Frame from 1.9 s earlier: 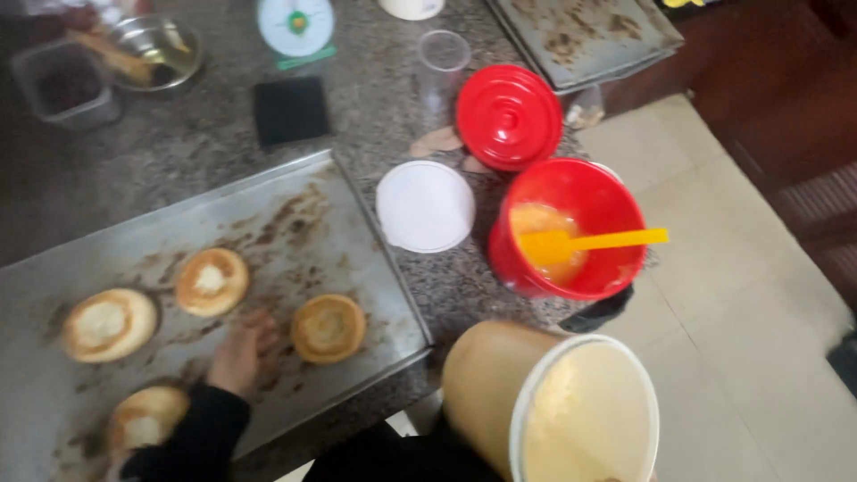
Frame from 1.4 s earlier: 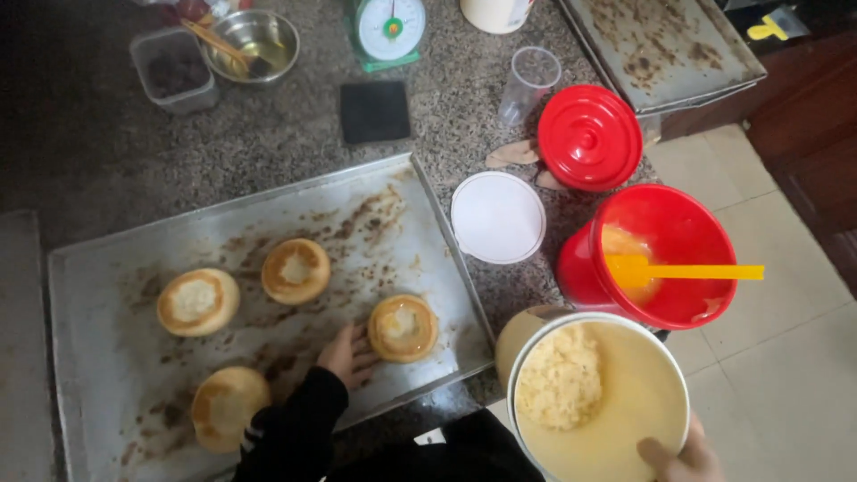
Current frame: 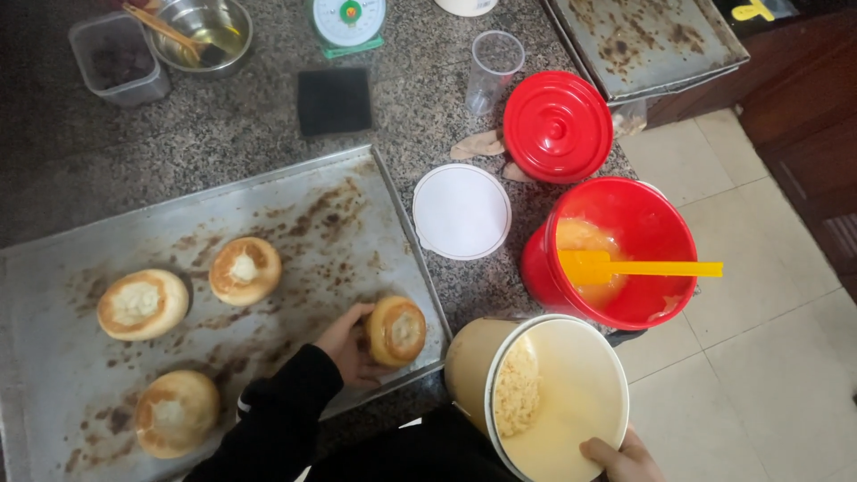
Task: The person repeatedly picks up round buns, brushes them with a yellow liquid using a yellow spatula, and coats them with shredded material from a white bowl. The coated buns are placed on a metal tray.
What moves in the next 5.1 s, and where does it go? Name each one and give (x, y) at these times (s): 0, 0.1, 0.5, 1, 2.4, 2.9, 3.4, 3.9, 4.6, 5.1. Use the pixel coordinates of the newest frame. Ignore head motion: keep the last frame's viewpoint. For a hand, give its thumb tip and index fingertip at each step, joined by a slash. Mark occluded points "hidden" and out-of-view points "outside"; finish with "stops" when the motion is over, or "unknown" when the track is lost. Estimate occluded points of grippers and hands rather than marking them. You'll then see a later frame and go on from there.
white tub of shredded floss: (541, 395) (541, 395) (542, 399) (461, 360) (377, 329) stops
round bun: (396, 331) (397, 331) (369, 327) (314, 346) (394, 336) (398, 335) (396, 343) (338, 333) (395, 337) (420, 361)
left hand: (374, 307)/(390, 328) (376, 310)/(387, 333) (341, 323)/(370, 317) (260, 386)/(320, 289) (385, 349)/(386, 308) (393, 366)/(386, 304) (389, 372)/(391, 314) (280, 357)/(290, 301) (338, 349)/(389, 306) (344, 361)/(417, 318)
right hand: (586, 445)/(590, 419) (587, 445)/(592, 420) (589, 448)/(603, 393) (524, 407)/(530, 326) (501, 400)/(487, 386) (493, 390)/(478, 377) (489, 386)/(475, 372) (483, 379)/(469, 369) (526, 335)/(503, 311) (479, 455)/(433, 312)

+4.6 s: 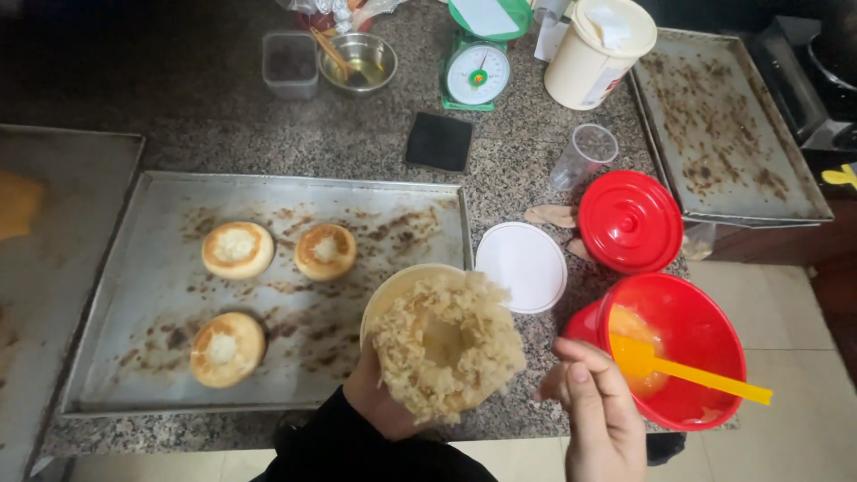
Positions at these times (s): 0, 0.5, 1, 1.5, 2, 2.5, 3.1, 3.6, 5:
round bun: (447, 345) (464, 373) (481, 388) (485, 387) (489, 347) (482, 339) (474, 323) (464, 330) (450, 342)
left hand: (403, 333)/(450, 317) (409, 343)/(474, 334) (422, 342)/(499, 343) (430, 338)/(502, 345) (430, 317)/(497, 337) (416, 313)/(482, 331) (420, 306)/(479, 322) (401, 299)/(459, 303) (421, 313)/(477, 320)
right hand: (580, 372)/(561, 346) (550, 415)/(517, 313) (582, 398)/(527, 323) (573, 384)/(509, 326) (529, 429)/(494, 367) (504, 397)/(501, 392) (492, 409)/(488, 364) (575, 356)/(554, 325) (510, 412)/(507, 309)

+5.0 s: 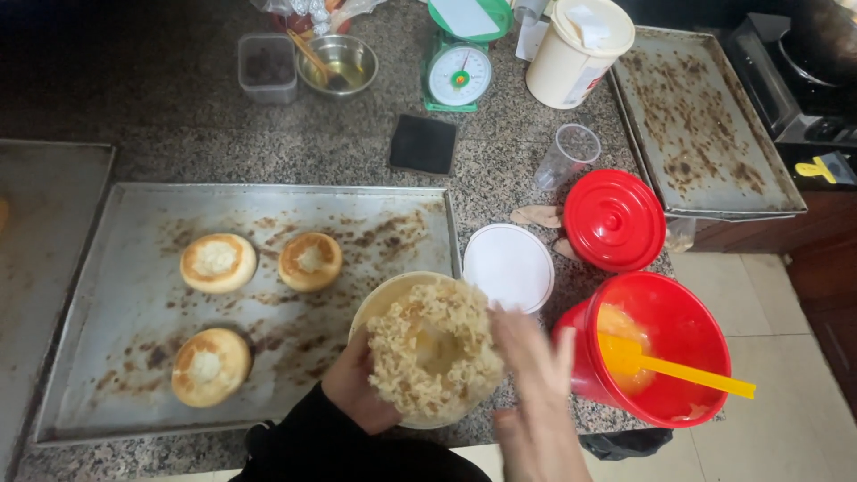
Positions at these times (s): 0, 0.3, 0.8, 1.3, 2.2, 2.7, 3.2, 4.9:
round bun: (435, 349) (446, 352) (458, 370) (459, 385) (452, 222) (431, 205) (428, 215) (428, 215)
yellow spatula: (666, 368) (666, 368) (666, 368) (666, 368) hidden hidden hidden (693, 352)
left hand: (405, 321)/(462, 325) (413, 323)/(469, 327) (410, 324)/(460, 329) (412, 334)/(465, 344) (264, 335)/(314, 309) unknown
right hand: (496, 420)/(491, 317) (491, 417)/(505, 312) (519, 400)/(498, 310) (528, 377)/(516, 347) (485, 217)/(464, 209) (442, 203)/(444, 218) (454, 237)/(456, 248) (733, 357)/(726, 362)

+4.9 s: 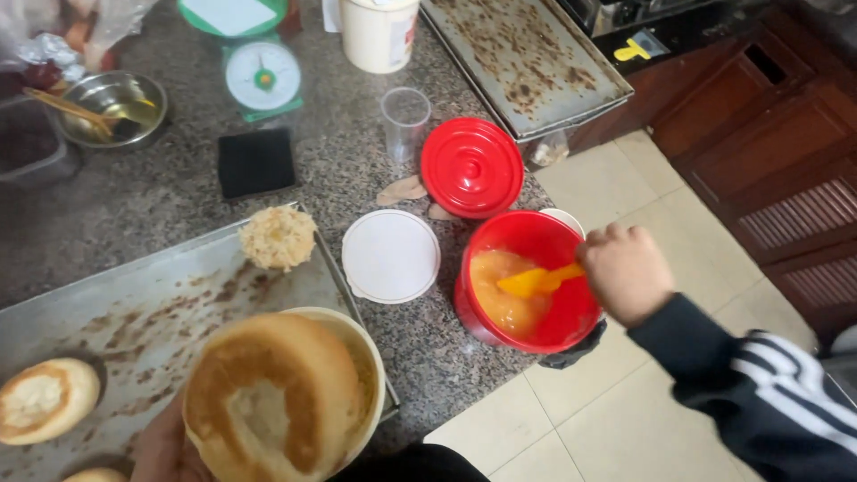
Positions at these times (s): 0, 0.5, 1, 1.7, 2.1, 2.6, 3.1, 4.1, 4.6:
round bun: hidden (356, 418) (423, 362) (444, 295) (461, 280) (469, 325) (493, 366) (420, 337) (414, 348)
yellow spatula: (556, 276) (598, 303) (556, 302) (531, 335) (566, 334) (574, 365) (548, 334) (558, 367) (569, 330)
right hand: (591, 264)/(589, 269) (627, 292)/(612, 288) (601, 361)/(576, 343) (568, 398)/(561, 371) (575, 407)/(584, 367) (607, 413)/(598, 368) (584, 384)/(565, 341) (595, 406)/(577, 362) (598, 379)/(585, 333)

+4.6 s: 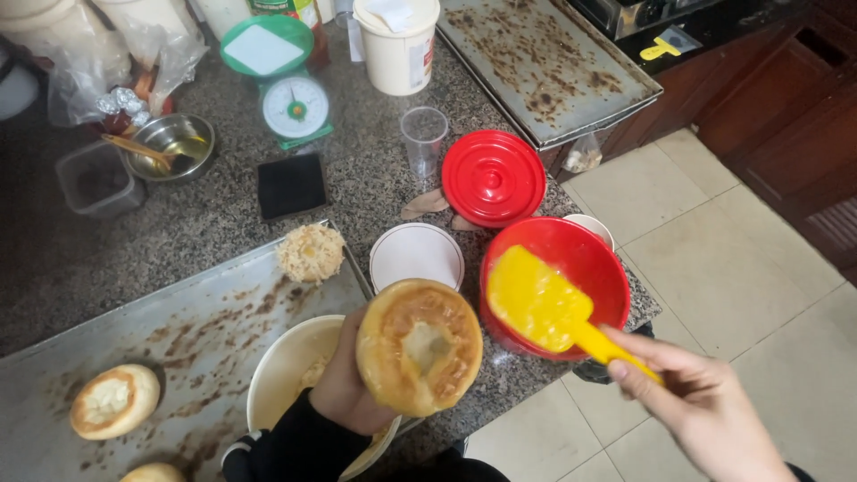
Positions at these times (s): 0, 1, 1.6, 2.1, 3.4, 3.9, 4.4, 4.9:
round bun: (419, 347) (436, 336) (431, 337) (407, 324) (360, 410) (298, 397) (322, 397) (311, 406)
yellow spatula: (576, 329) (486, 355) (503, 326) (527, 373) (582, 310) stops
left hand: (377, 295)/(450, 291) (390, 308)/(438, 293) (401, 349)/(406, 279) (352, 317)/(409, 298) (354, 440)/(370, 382) (251, 400)/(276, 356) (292, 417)/(329, 377) (250, 414)/(314, 358)
right hand: (611, 379)/(596, 333) (535, 386)/(515, 342) (541, 369)/(511, 340) (564, 404)/(553, 364) (585, 346)/(587, 321) (533, 352)/(529, 327) (381, 399)/(369, 376) (329, 421)/(329, 406)

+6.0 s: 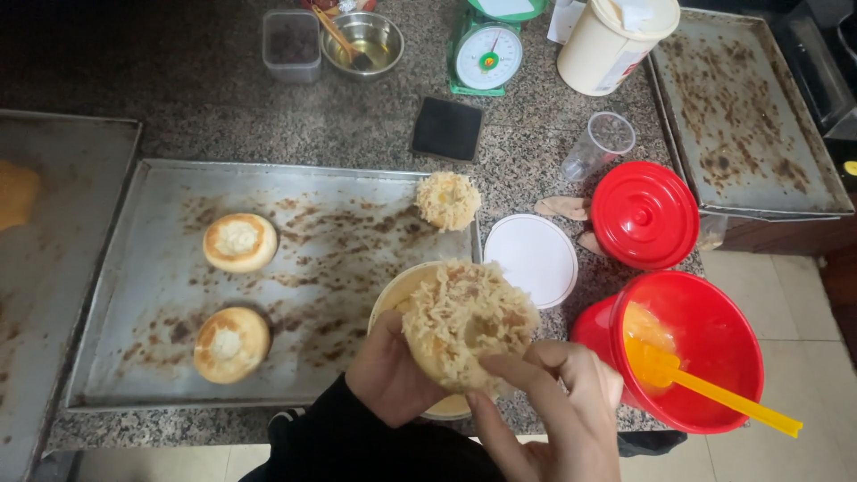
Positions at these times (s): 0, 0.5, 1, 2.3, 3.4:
round bun: (469, 327) (476, 329) (472, 325) (464, 364) (445, 358)
left hand: (415, 313)/(481, 288) (427, 316)/(478, 286) (425, 303)/(488, 290) (411, 341)/(465, 308) (401, 328)/(459, 309)
right hand: (472, 391)/(490, 365) (489, 373)/(495, 371) (479, 385)/(493, 367) (555, 352)/(550, 341) (523, 371)/(529, 369)

